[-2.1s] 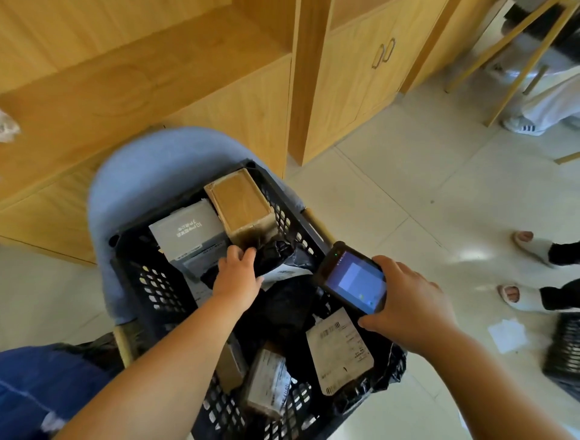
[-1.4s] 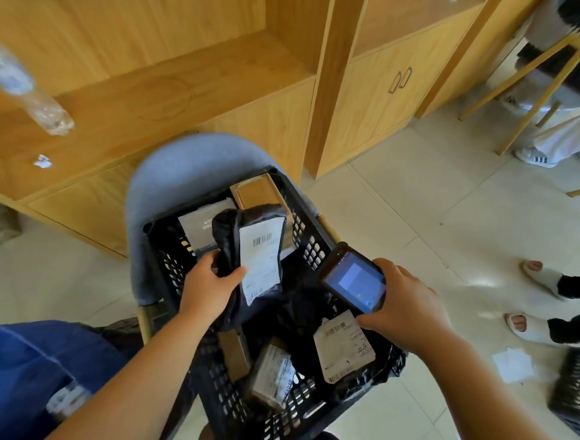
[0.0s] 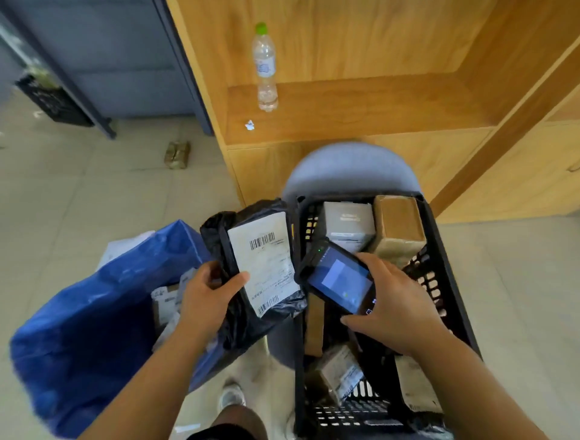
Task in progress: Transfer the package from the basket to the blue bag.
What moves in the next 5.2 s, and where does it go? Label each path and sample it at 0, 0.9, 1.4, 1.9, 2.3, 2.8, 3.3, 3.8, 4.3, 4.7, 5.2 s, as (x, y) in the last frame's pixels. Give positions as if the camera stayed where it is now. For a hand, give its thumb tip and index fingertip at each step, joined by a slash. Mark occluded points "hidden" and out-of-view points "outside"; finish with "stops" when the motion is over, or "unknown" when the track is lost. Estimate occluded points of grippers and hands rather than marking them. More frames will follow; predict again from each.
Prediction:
black handheld scanner: (338, 279) (187, 301) (199, 299) (200, 308) (300, 328) (424, 303) (441, 287) (449, 297) (498, 342) (504, 352) (471, 350)
black plastic mailer with white label: (256, 270) (150, 328) (192, 328) stops
tall gray box: (346, 225) (346, 225) (346, 225) (346, 225) (346, 225) (346, 225) (351, 233) (353, 229) (392, 290) (385, 295) (375, 268)
left hand: (243, 273)/(234, 264) (137, 326)/(128, 327) (155, 342)/(153, 343) (147, 319)/(147, 318) (219, 303)/(218, 300) (334, 251)/(330, 233) (334, 247)/(337, 223) (352, 231)/(322, 190) (403, 278)/(375, 236) (388, 302)/(365, 251) (372, 265)/(342, 236)
right hand: (340, 321)/(353, 255) (182, 330)/(199, 284) (195, 328)/(209, 287) (188, 345)/(220, 291) (282, 372)/(324, 312) (418, 334)/(450, 284) (429, 316)/(463, 274) (436, 329)/(473, 283) (484, 377)/(527, 335) (491, 390)/(533, 347) (475, 392)/(490, 329)

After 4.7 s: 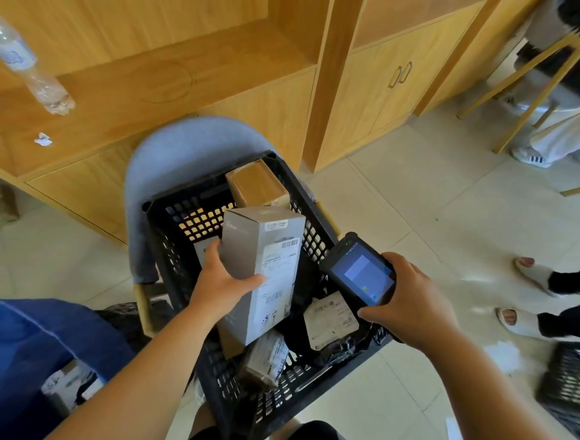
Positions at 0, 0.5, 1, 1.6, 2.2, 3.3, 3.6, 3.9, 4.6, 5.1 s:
black handheld scanner: (361, 271) (334, 286) (332, 288) (227, 268) outside (25, 413) outside outside (259, 341) (346, 233)
tall gray box: (259, 270) (235, 248) (227, 244) (123, 277) outside (65, 434) (31, 433) stops
large brown cardboard box: (257, 186) (257, 186) (257, 186) (257, 186) (257, 186) (257, 186) (257, 186) (257, 186) (257, 186) (263, 200)
left hand: (263, 275)/(226, 235) (226, 250)/(192, 232) (221, 247)/(185, 228) (71, 309)/(19, 285) outside outside outside outside (159, 332)/(155, 323) (266, 215)/(251, 184)
right hand: (360, 310)/(378, 255) (346, 322)/(344, 258) (344, 321)/(344, 264) (235, 314)/(242, 240) outside/(13, 382) outside/(27, 385) outside outside (252, 395)/(281, 308) (346, 266)/(364, 214)

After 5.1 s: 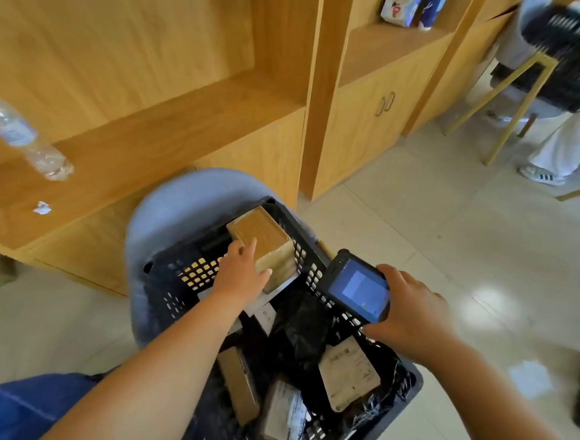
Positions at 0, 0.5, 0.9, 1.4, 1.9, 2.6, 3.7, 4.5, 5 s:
black handheld scanner: (357, 287) (359, 285) (356, 292) (345, 313) (342, 328) (292, 322) outside outside outside
large brown cardboard box: (265, 245) (247, 253) (233, 275) (239, 281) (231, 290) (180, 312) outside outside outside
left hand: (271, 267)/(253, 236) (273, 241)/(244, 245) (244, 271)/(205, 262) (236, 317)/(207, 288) (231, 335)/(181, 293) (172, 366)/(99, 329) outside outside outside
right hand: (362, 324)/(373, 264) (360, 319)/(373, 265) (358, 327)/(371, 270) (351, 348)/(358, 285) (351, 364)/(354, 304) (298, 367)/(309, 290) outside outside outside

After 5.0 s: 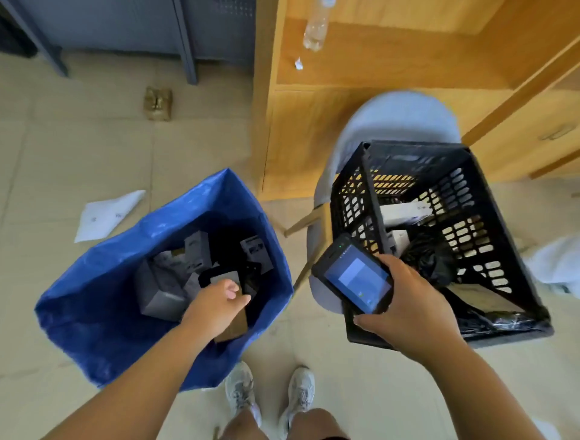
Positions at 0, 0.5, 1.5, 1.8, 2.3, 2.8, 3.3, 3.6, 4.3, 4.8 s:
black handheld scanner: (355, 276) (524, 315) (578, 298) (570, 290) (566, 286) (554, 281) (553, 288) (561, 292) (551, 271) (550, 270)
black wrapped parcel with white label: (430, 259) (430, 259) (433, 259) (439, 252) (443, 247) (432, 250) (443, 266) (435, 265) (436, 203) (445, 195)
left hand: (247, 293)/(238, 287) (388, 262)/(377, 254) (440, 263)/(405, 261) (435, 255)/(419, 245) (436, 277)/(433, 269) (436, 230)/(412, 218) (448, 262)/(436, 264) (440, 262)/(405, 250) (429, 215)/(414, 203) (433, 209)/(422, 194)
right hand: (354, 320)/(377, 256) (517, 357)/(540, 297) (576, 325)/outside (570, 316)/outside (564, 314)/outside (550, 307)/(571, 276) (550, 314)/(569, 284) (559, 317)/(577, 288) (561, 301)/(560, 255) (561, 299)/(560, 248)

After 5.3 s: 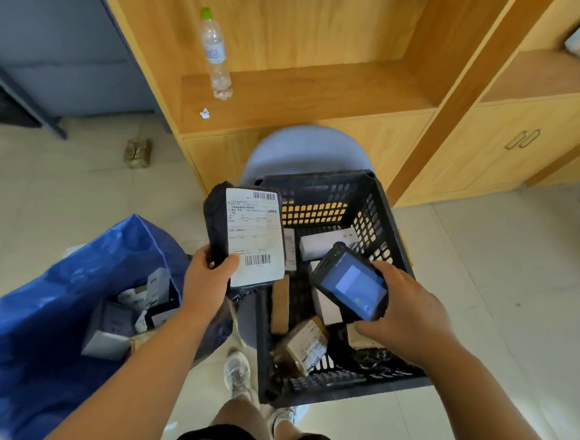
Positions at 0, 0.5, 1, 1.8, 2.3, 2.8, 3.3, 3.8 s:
black handheld scanner: (352, 283) (223, 306) (137, 342) (139, 345) (129, 337) (119, 337) (257, 344) (398, 334)
black wrapped parcel with white label: (245, 238) (103, 340) (58, 364) (66, 358) (89, 361) (76, 364) (54, 370) hidden
left hand: (233, 254)/(225, 241) (94, 359)/(91, 355) (58, 371)/(51, 374) (81, 371)/(58, 368) (101, 375)/(95, 374) (76, 352)/(77, 346) (169, 329)/(167, 321) (309, 301)/(305, 287)
right hand: (351, 324)/(370, 259) (227, 348)/(238, 280) (131, 384)/(151, 323) (132, 381)/(150, 327) (124, 373)/(139, 318) (111, 385)/(140, 315) (245, 395)/(283, 326) (391, 374)/(419, 323)

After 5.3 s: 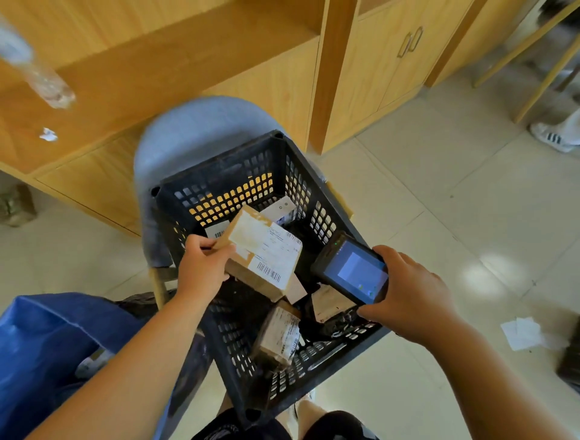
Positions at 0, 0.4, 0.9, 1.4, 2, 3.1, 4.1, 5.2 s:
black handheld scanner: (353, 269) (352, 268) (349, 278) (348, 288) (294, 290) outside outside (389, 300)
flat brown cardboard box: (259, 252) (243, 235) (233, 227) (234, 231) (167, 269) outside outside hidden
left hand: (232, 244)/(217, 241) (232, 259)/(220, 251) (231, 257)/(207, 246) (230, 261)/(211, 246) (167, 306)/(144, 295) outside outside (272, 291)/(263, 283)
right hand: (354, 307)/(369, 248) (358, 308)/(369, 243) (359, 313)/(363, 253) (356, 322)/(361, 265) (306, 331)/(305, 256) outside outside/(38, 425) (397, 343)/(402, 283)

